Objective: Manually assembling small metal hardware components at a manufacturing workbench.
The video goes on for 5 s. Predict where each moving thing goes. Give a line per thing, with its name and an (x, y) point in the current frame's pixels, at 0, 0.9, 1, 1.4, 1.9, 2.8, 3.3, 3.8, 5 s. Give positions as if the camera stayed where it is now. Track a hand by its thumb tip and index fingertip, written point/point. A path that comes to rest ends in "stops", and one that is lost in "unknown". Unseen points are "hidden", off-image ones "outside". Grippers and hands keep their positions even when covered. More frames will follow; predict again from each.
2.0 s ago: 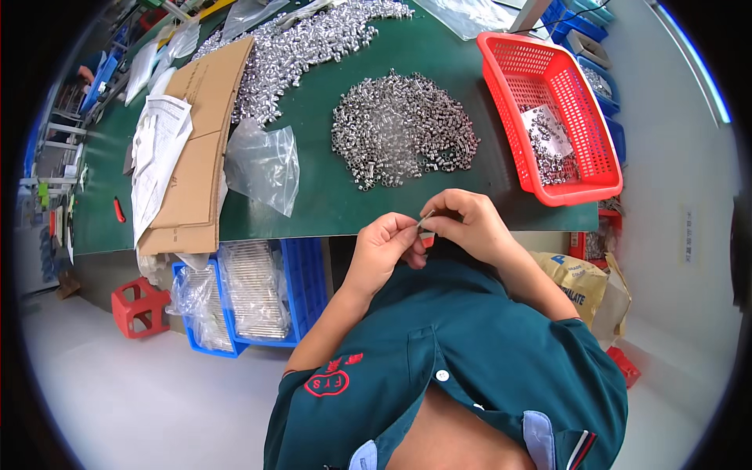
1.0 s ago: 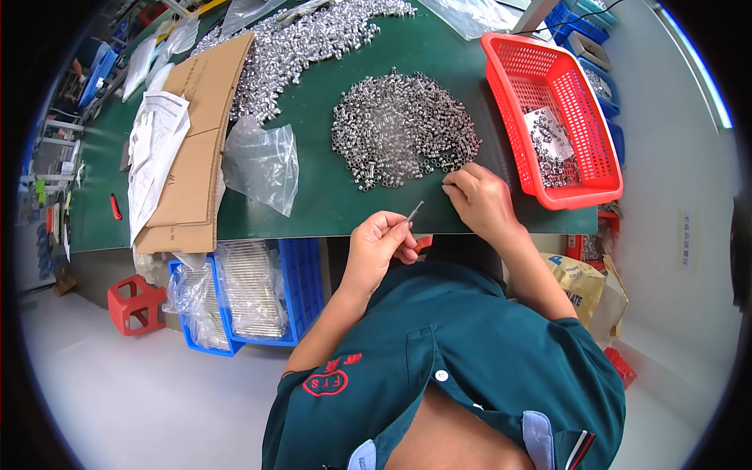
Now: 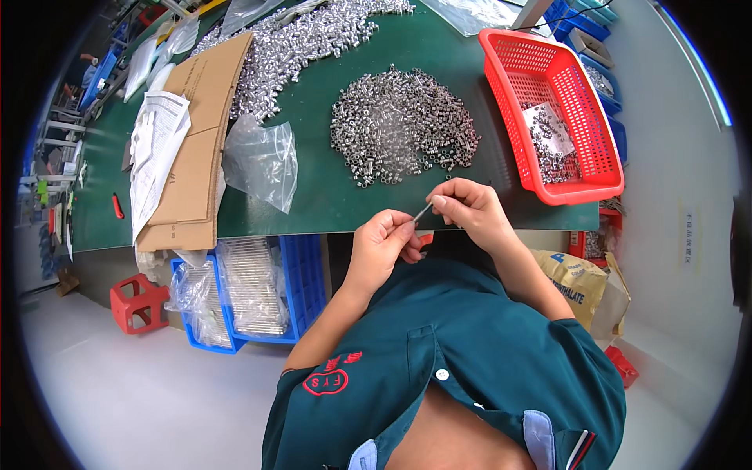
small metal ring: hidden (448, 177) (448, 177) (448, 177) (447, 183) (428, 212) hidden hidden hidden
right hand: (437, 200)/(431, 199) (434, 221)/(438, 215) (437, 219)/(441, 211) (456, 185)/(453, 176) (455, 185)/(455, 176) (434, 219)/(431, 209) (426, 181)/(424, 172) (432, 185)/(430, 178) (436, 223)/(433, 210)

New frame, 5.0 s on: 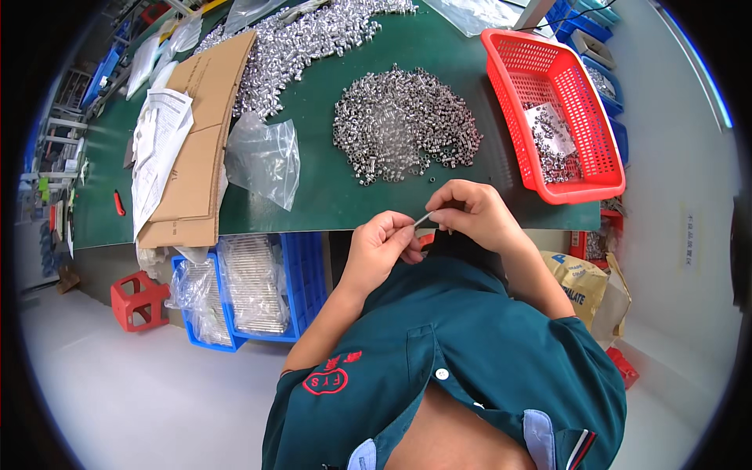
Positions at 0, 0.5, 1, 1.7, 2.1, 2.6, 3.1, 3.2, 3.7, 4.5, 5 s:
thin metal rod: (422, 219) (532, 151) (502, 145) (391, 202) (407, 214) (415, 221) (402, 215) (401, 215) (404, 215) (412, 223) (416, 223)
left hand: (409, 225)/(415, 228) (520, 153)/(516, 162) (489, 150)/(485, 158) (382, 218)/(387, 219) (395, 224)/(400, 225) (402, 230)/(409, 231) (391, 227)/(397, 230) (389, 227)/(396, 231) (392, 226)/(399, 229) (400, 230)/(406, 232) (404, 228)/(411, 231)
right hand: (437, 223)/(435, 210) (533, 164)/(532, 149) (570, 139)/(571, 126) (438, 189)/(439, 179) (424, 205)/(424, 200) (419, 229)/(416, 221) (425, 181)/(423, 170) (424, 180)/(423, 174) (437, 186)/(438, 180) (432, 217)/(433, 209) (422, 225)/(421, 218)

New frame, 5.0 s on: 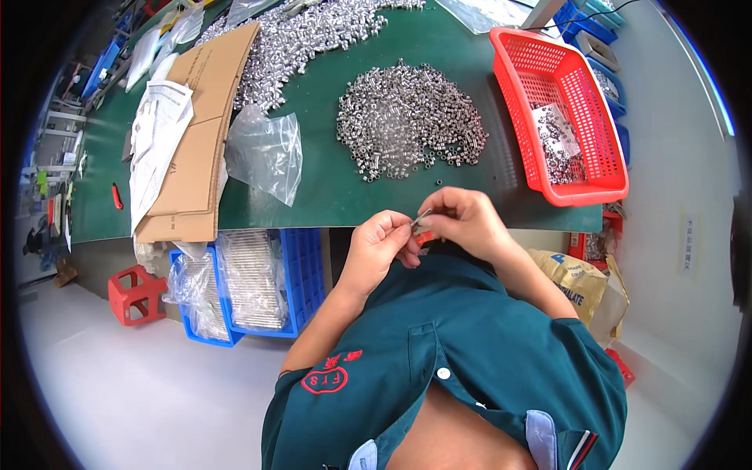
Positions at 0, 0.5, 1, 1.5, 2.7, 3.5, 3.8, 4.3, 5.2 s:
thin metal rod: (419, 220) (410, 211) (412, 216) (414, 226) (400, 210) (400, 207) (399, 208) (402, 205) (422, 234)
small metal ring: (438, 182) (437, 181) (421, 209) hidden hidden hidden hidden hidden hidden
left hand: (407, 225)/(414, 227) (396, 219)/(402, 223) (401, 221)/(406, 225) (402, 225)/(409, 230) (388, 218)/(394, 221) (387, 216)/(392, 218) (386, 216)/(393, 217) (389, 215)/(394, 216) (406, 235)/(412, 237)
right hand: (425, 221)/(425, 214) (444, 187)/(443, 177) (427, 210)/(426, 205) (424, 227)/(423, 218) (446, 190)/(447, 178) (435, 187)/(435, 180) (438, 187)/(436, 182) (449, 181)/(450, 177) (444, 224)/(437, 224)

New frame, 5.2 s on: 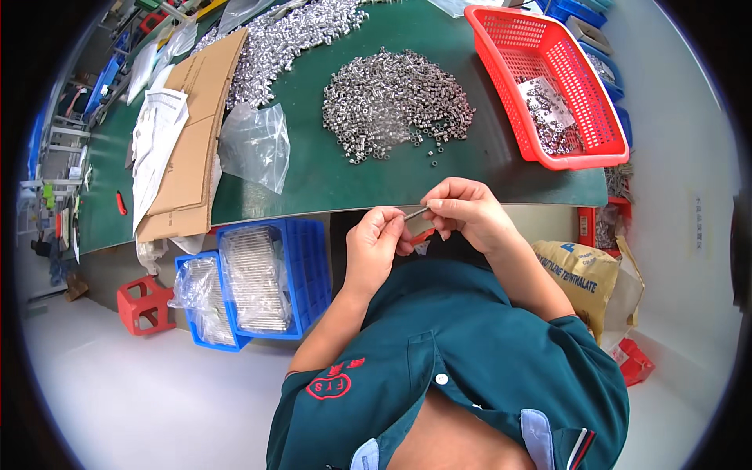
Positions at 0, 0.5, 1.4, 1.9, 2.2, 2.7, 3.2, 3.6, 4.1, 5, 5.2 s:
thin metal rod: (415, 214) (414, 215) (405, 210) (408, 212) (402, 209) (403, 214) (402, 217) (403, 215) (408, 213) (398, 211) (398, 210)
left hand: (399, 217)/(405, 219) (401, 218)/(408, 221) (392, 218)/(399, 223) (396, 219)/(402, 221) (392, 216)/(399, 216) (391, 220)/(396, 222) stops
right hand: (435, 200)/(429, 202) (429, 212)/(427, 207) (444, 150)/(435, 146) (438, 156)/(431, 154) (428, 168)/(427, 165) (421, 206)/(415, 204) (420, 216)/(416, 212) (417, 223)/(423, 215) (421, 223)/(425, 215) (439, 171)/(439, 162) (430, 182)/(429, 176)

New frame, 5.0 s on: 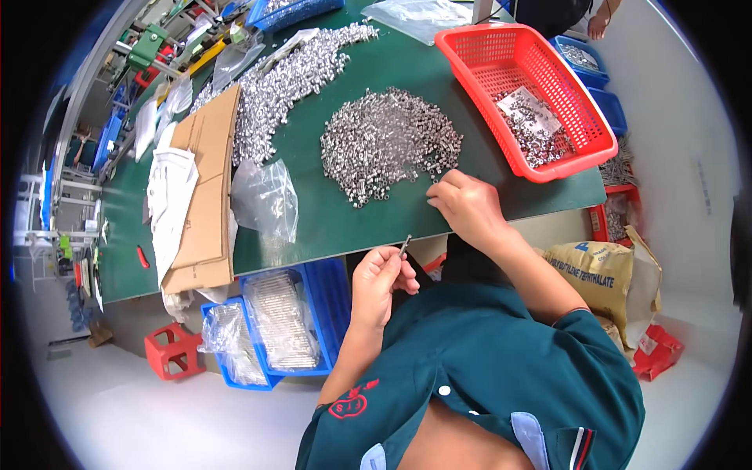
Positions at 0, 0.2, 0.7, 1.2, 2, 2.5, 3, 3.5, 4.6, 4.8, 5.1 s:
thin metal rod: (404, 246) (404, 244) (412, 253) (411, 244) (408, 244) (413, 246) (416, 255) (414, 245) (415, 246) (423, 235) (486, 160)
small metal ring: hidden hidden hidden hidden hidden (434, 186) (434, 186) (434, 186) (422, 239) hidden hidden
left hand: (395, 254)/(403, 256) (394, 253)/(402, 255) (403, 256)/(411, 259) (400, 252)/(408, 257) (397, 251)/(405, 254) (402, 252)/(409, 253) (405, 256)/(412, 257) (401, 252)/(409, 255) (404, 249)/(412, 252) (414, 238)/(420, 240) (467, 161)/(471, 169)
right hand: (438, 202)/(436, 193) (430, 214)/(428, 209) (427, 249)/(424, 240) (443, 189)/(442, 177) (430, 194)/(430, 189) (429, 241)/(429, 233) (436, 249)/(435, 242) (441, 224)/(434, 208) (432, 236)/(429, 229) (443, 228)/(441, 218) (498, 169)/(494, 148)

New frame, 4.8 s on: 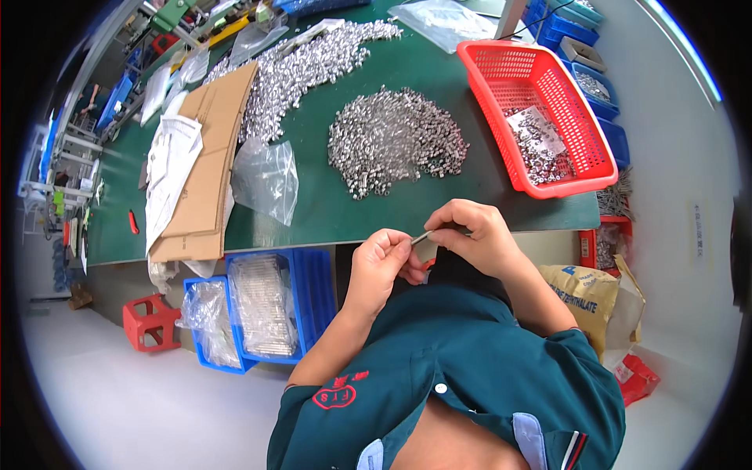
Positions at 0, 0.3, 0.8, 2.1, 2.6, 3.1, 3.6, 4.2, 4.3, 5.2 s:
thin metal rod: (418, 239) (490, 174) (529, 131) (393, 242) (400, 240) (415, 245) (412, 251) hidden hidden (416, 251)
left hand: (409, 239)/(414, 243) (471, 172)/(473, 180) (516, 124)/(511, 136) (389, 255)/(391, 253) (394, 254)/(396, 252) (402, 253)/(409, 254) (403, 255)/(409, 256) unknown
right hand: (439, 234)/(438, 224) (499, 183)/(499, 163) (537, 140)/(537, 128) (436, 187)/(438, 178) (436, 198)/(437, 192) (434, 228)/(430, 229) (420, 243)/(415, 243) (452, 197)/(450, 186) (450, 197)/(449, 187) (434, 245)/(431, 238)

